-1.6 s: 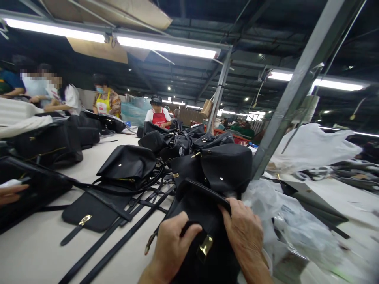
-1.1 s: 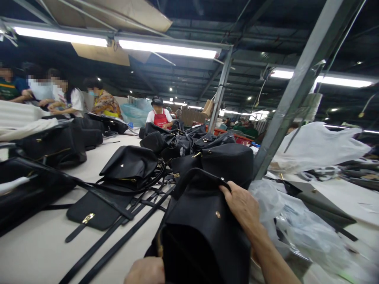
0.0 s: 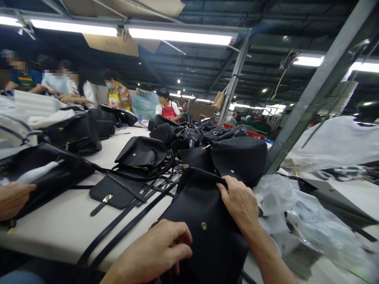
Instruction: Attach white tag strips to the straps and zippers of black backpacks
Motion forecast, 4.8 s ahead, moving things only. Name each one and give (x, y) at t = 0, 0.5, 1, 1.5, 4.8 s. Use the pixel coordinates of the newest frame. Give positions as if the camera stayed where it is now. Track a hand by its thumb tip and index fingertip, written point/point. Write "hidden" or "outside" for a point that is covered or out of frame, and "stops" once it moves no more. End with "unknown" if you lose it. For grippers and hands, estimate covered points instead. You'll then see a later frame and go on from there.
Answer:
black backpack with gold clasp: (203, 230) (205, 222) (204, 238) (206, 235) (169, 182)
left hand: (187, 254)/(192, 257) (185, 252)/(200, 218) (136, 263)/(161, 258) (155, 268)/(153, 283) unknown
right hand: (220, 184)/(222, 183) (220, 178)/(222, 182) (222, 182)/(227, 188) (211, 204)/(207, 198) (174, 179)/(171, 181)

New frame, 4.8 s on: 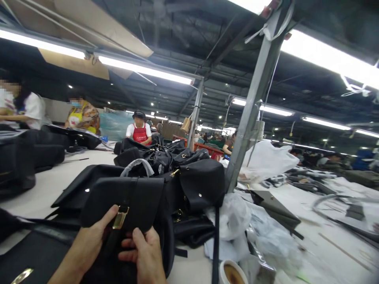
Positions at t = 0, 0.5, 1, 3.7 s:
black backpack with gold clasp: (129, 229) (122, 237) (116, 245) (112, 236)

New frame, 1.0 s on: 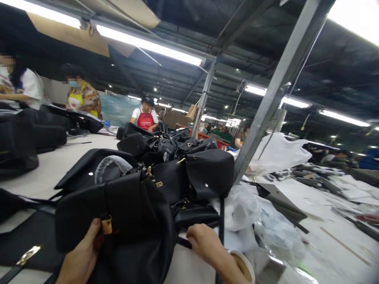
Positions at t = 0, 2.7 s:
black backpack with gold clasp: (121, 230) (116, 221)
left hand: (103, 218)/(105, 213) (83, 209)/(88, 202)
right hand: (194, 241)/(190, 244) (188, 202)/(185, 203)

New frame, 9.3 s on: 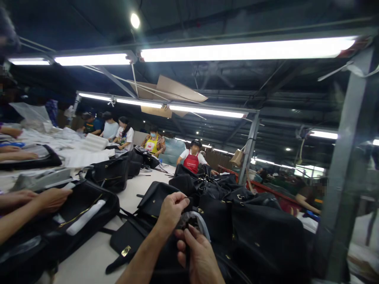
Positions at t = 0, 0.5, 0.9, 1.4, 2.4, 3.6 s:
black backpack with gold clasp: (178, 262) outside outside outside outside outside
left hand: (191, 198)/(189, 206) (184, 242)/(189, 246) (179, 283)/(176, 276) outside outside outside
right hand: (185, 226)/(183, 227) (182, 251)/(175, 249) (168, 281)/(161, 280) outside outside outside/(176, 279)

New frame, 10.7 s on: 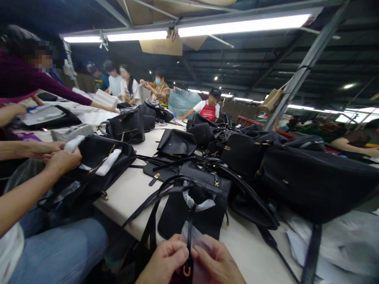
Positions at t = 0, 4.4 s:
white paper strip: (198, 251) (209, 263)
left hand: (191, 249)/(194, 264) (211, 256)/(216, 266)

